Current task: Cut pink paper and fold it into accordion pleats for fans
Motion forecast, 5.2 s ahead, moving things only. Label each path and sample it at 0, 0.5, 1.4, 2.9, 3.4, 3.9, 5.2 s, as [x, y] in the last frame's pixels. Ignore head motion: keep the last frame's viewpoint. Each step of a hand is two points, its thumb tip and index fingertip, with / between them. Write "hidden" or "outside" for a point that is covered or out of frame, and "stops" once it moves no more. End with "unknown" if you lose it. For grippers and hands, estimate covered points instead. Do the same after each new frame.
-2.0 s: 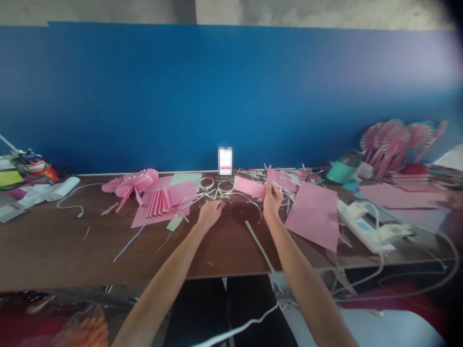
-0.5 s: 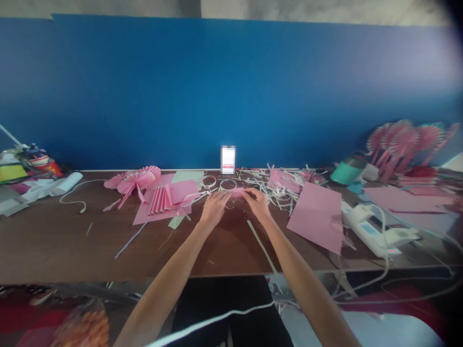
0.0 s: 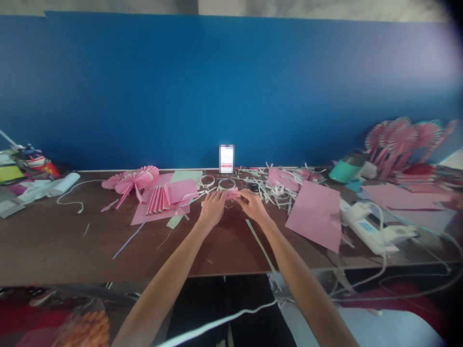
small pink paper sheet: [231, 194] [233, 200] [235, 203] [228, 199] stops
left hand: [223, 202]/[229, 191] [224, 199]/[227, 193] [223, 203]/[233, 197] [227, 203]/[232, 199] [223, 202]/[227, 200] [223, 203]/[228, 203] [210, 204]/[224, 196]
right hand: [237, 198]/[233, 194] [243, 193]/[239, 191] [253, 195]/[245, 193] [238, 200]/[235, 201] [239, 201]/[237, 203] [235, 203]/[233, 204] [247, 198]/[238, 195]

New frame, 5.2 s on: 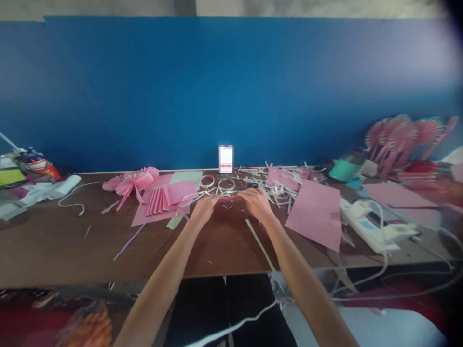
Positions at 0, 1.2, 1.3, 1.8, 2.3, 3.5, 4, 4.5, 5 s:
left hand: [209, 205]/[223, 197] [211, 207]/[226, 196] [212, 205]/[226, 196] [221, 201]/[228, 195] [220, 202]/[227, 197] [231, 203]/[230, 198] [228, 202]/[228, 198] [231, 201]/[233, 196] [231, 205]/[229, 203]
right hand: [246, 198]/[237, 195] [253, 205]/[234, 193] [254, 205]/[234, 193] [258, 202]/[242, 191] [256, 202]/[241, 191] [237, 197]/[234, 193] [236, 199]/[233, 193] stops

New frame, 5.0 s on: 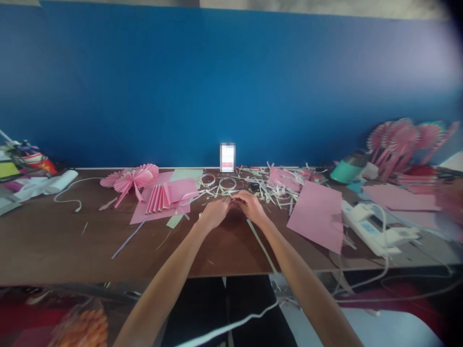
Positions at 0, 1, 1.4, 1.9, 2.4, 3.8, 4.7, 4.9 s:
left hand: [233, 205]/[230, 203] [227, 206]/[225, 207] [227, 205]/[224, 207] [227, 206]/[225, 210] [228, 205]/[223, 209] [217, 201]/[225, 198] [226, 200]/[229, 196] [230, 203]/[230, 198]
right hand: [237, 201]/[231, 199] [236, 203]/[231, 204] [238, 201]/[234, 200] [237, 203]/[233, 204] [238, 203]/[238, 206] [248, 199]/[241, 200] [254, 198]/[244, 193] [251, 199]/[241, 195]

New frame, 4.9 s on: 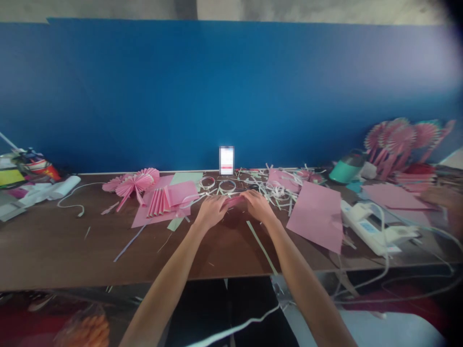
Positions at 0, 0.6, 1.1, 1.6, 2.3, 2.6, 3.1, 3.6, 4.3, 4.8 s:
small pink paper sheet: [231, 200] [229, 201] [231, 200] [229, 206] [226, 208] [226, 207] [226, 207] [224, 208] stops
left hand: [229, 204]/[229, 199] [221, 202]/[227, 199] [220, 204]/[227, 200] [224, 206]/[227, 208] [218, 208]/[219, 209] [218, 209]/[223, 209] [217, 208]/[217, 209] [211, 206]/[212, 209] [209, 205]/[208, 210] [206, 207]/[207, 205]
right hand: [251, 200]/[240, 196] [236, 202]/[231, 198] [237, 205]/[234, 192] [239, 208]/[236, 208] [235, 208]/[236, 210] [234, 208]/[234, 210] [237, 206]/[237, 209] stops

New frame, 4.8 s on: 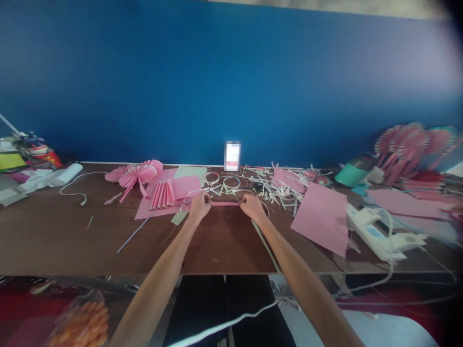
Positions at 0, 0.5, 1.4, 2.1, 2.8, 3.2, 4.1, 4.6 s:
small pink paper sheet: [225, 203] [227, 204] [229, 206] [230, 207] [232, 204] [235, 201] [237, 196] [255, 199]
left hand: [210, 202]/[211, 200] [211, 202]/[212, 203] [232, 207]/[230, 207] [224, 206]/[222, 210] [228, 207]/[230, 208] [226, 205]/[229, 206] [226, 202]/[227, 207] unknown
right hand: [241, 202]/[243, 205] [241, 202]/[242, 203] [235, 203]/[234, 203] [242, 201]/[243, 197] [238, 205]/[238, 193] [240, 201]/[241, 192] [249, 193]/[249, 184] [258, 188]/[260, 182]

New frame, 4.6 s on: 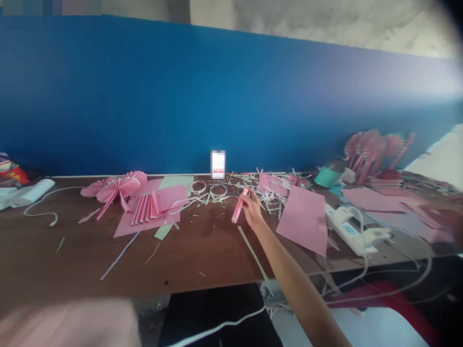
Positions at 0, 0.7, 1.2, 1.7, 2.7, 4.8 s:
small pink paper sheet: [239, 206] [228, 219] [227, 222] [222, 224] stops
accordion-pleated pink paper: [145, 207] [148, 202] [149, 200] [185, 187] [196, 190] hidden
right hand: [243, 195]/[245, 189] [227, 208]/[227, 200] [228, 208]/[225, 203] [230, 197]/[226, 196] [224, 192]/[222, 187] [224, 192]/[222, 197]

